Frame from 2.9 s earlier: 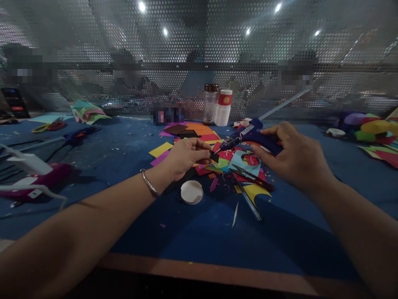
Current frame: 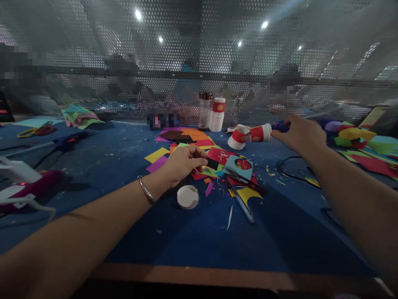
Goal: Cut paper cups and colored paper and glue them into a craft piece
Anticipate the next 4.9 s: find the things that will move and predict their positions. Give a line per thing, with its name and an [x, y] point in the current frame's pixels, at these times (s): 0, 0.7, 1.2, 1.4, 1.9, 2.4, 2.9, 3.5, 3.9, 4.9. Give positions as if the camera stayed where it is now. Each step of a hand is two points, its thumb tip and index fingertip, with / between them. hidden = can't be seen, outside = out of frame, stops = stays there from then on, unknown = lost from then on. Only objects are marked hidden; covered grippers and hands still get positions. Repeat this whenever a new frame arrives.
blue hot glue gun: [283, 127] [291, 152] [289, 154] [291, 158] stops
red and white paper cup: [261, 134] [268, 148] stops
red and white paper cup: [239, 138] [245, 145] stops
small black paper piece: [212, 164] [214, 167] [214, 168] [214, 167] [200, 149] [195, 144] [203, 154] [211, 165] stops
left hand: [207, 163]/[207, 160] [208, 166]/[209, 162] [208, 166]/[208, 163] [208, 166]/[209, 162] [194, 149]/[194, 145] [191, 145]/[188, 141] [200, 156]/[202, 150] [210, 167]/[211, 161] [209, 165]/[210, 158] [209, 165]/[208, 160]
right hand: [272, 132]/[282, 128] [274, 151]/[283, 156] [273, 154]/[281, 158] [276, 152]/[286, 151] [219, 163]/[221, 167] [196, 170]/[198, 165] [211, 155]/[220, 154] [210, 154]/[221, 154] [210, 155]/[219, 153] [210, 161]/[214, 160]

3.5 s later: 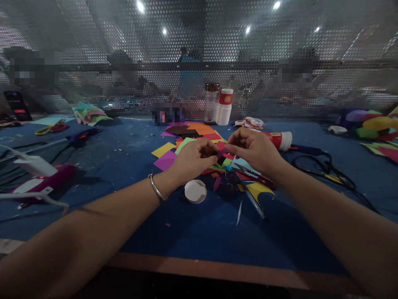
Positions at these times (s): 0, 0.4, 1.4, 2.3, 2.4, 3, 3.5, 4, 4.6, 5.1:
small black paper piece: [220, 159] [219, 158] [220, 157] [219, 159] [219, 159] [218, 155] [219, 154] [218, 155] [216, 150] [217, 150]
small purple paper strip: [221, 153] [221, 152] [225, 148] [224, 149] [224, 149] [219, 146] [219, 144] [219, 145] [213, 140] [213, 140]
left hand: [218, 161]/[219, 155] [217, 159]/[218, 152] [217, 159]/[216, 153] [218, 159]/[216, 156] [218, 159]/[216, 157] [217, 156]/[214, 153] [217, 153]/[213, 152] [217, 154]/[215, 153] [216, 151]/[210, 147] [214, 151]/[208, 148]
right hand: [218, 147]/[230, 147] [219, 148]/[228, 146] [218, 155]/[222, 154] [219, 156]/[221, 158] [219, 156]/[220, 158] [220, 152]/[220, 156] [220, 151]/[223, 158] [221, 152]/[223, 158] [226, 141]/[231, 151] [234, 136]/[237, 146]

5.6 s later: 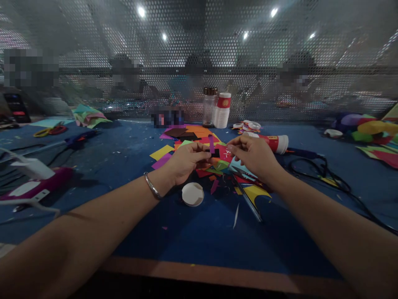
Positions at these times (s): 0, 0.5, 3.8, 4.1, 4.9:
blue hot glue gun: [306, 154] [306, 154] [329, 136] [325, 118] [257, 138]
right hand: [227, 147]/[229, 150] [218, 154]/[220, 159] [319, 138]/[338, 144] [308, 126]/[327, 120] [260, 149]/[267, 136]

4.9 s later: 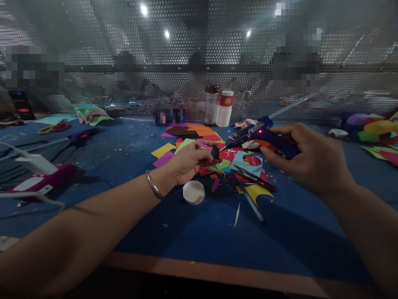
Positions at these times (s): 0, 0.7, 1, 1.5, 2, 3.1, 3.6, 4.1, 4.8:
blue hot glue gun: [260, 136] [259, 135] [259, 135] [260, 135] [260, 135] [329, 114] [318, 139] [311, 158] [311, 158]
small black paper piece: [215, 152] [216, 152] [216, 153] [216, 153] [215, 153] [212, 146] [213, 147] [211, 146] [207, 144]
left hand: [212, 158]/[214, 146] [214, 159]/[215, 146] [213, 159]/[215, 146] [213, 160]/[215, 147] [214, 160]/[215, 147] [210, 148]/[210, 140] [209, 147]/[211, 141] [208, 146]/[210, 141] [206, 144]/[206, 139]
right hand: [262, 147]/[270, 134] [265, 146]/[264, 138] [262, 149]/[266, 137] [263, 149]/[263, 138] [262, 149]/[263, 139] [317, 123]/[331, 121] unknown

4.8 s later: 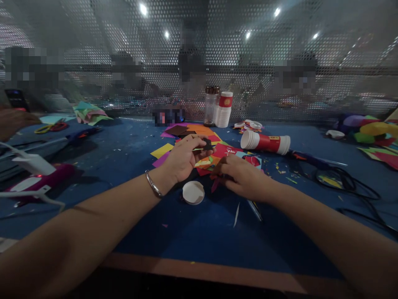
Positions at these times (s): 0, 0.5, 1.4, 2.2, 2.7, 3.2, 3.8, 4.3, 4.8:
small black paper piece: [207, 145] [209, 146] [210, 150] [210, 149] [211, 149] [211, 149] [211, 150] [214, 154] [223, 165]
small purple paper strip: hidden hidden hidden [200, 157] [200, 157] [200, 158] [201, 159] [208, 167] [216, 176]
small purple paper strip: [215, 185] [215, 185] [215, 185] [215, 185] [215, 185] [214, 189] [222, 173] [229, 158] [227, 154]
left hand: [206, 145]/[206, 140] [206, 146]/[208, 141] [210, 151]/[208, 145] [209, 152]/[206, 142] [208, 152]/[206, 143] [209, 153]/[206, 143] [210, 153]/[207, 144] [214, 159]/[211, 150] [226, 169]/[218, 158]
right hand: [222, 180]/[218, 181] [222, 182]/[218, 183] [223, 184]/[219, 185] [223, 184]/[218, 185] [223, 185]/[218, 185] [212, 194]/[215, 188] [212, 184]/[212, 186] [226, 152]/[229, 157] [226, 148]/[229, 152]

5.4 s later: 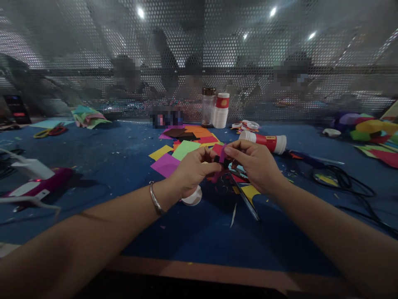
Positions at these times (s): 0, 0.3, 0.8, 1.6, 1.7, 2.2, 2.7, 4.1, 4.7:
small black paper piece: [221, 165] [223, 165] [225, 165] [224, 163] [224, 163] [220, 159] [220, 159] [222, 155] [220, 155]
small purple paper strip: [215, 178] [217, 179] [223, 180] [217, 177] [217, 177] [218, 151] [219, 151] [225, 165] [219, 166]
small purple paper strip: [223, 154] [222, 155] [224, 154] [226, 151] [226, 151] [224, 151] [226, 150] [221, 145] [215, 146]
left hand: [224, 168]/[215, 160] [225, 169]/[216, 160] [228, 168]/[217, 159] [227, 167]/[222, 157] [226, 167]/[222, 157] [223, 164]/[214, 147] [225, 166]/[215, 148] [214, 154]/[209, 141] [221, 156]/[214, 156]
right hand: [221, 149]/[225, 153] [221, 149]/[224, 152] [223, 148]/[226, 152] [223, 148]/[227, 152] [223, 148]/[227, 152] [221, 151]/[225, 151] [219, 156]/[225, 152] [227, 152]/[229, 148] [221, 157]/[223, 152]

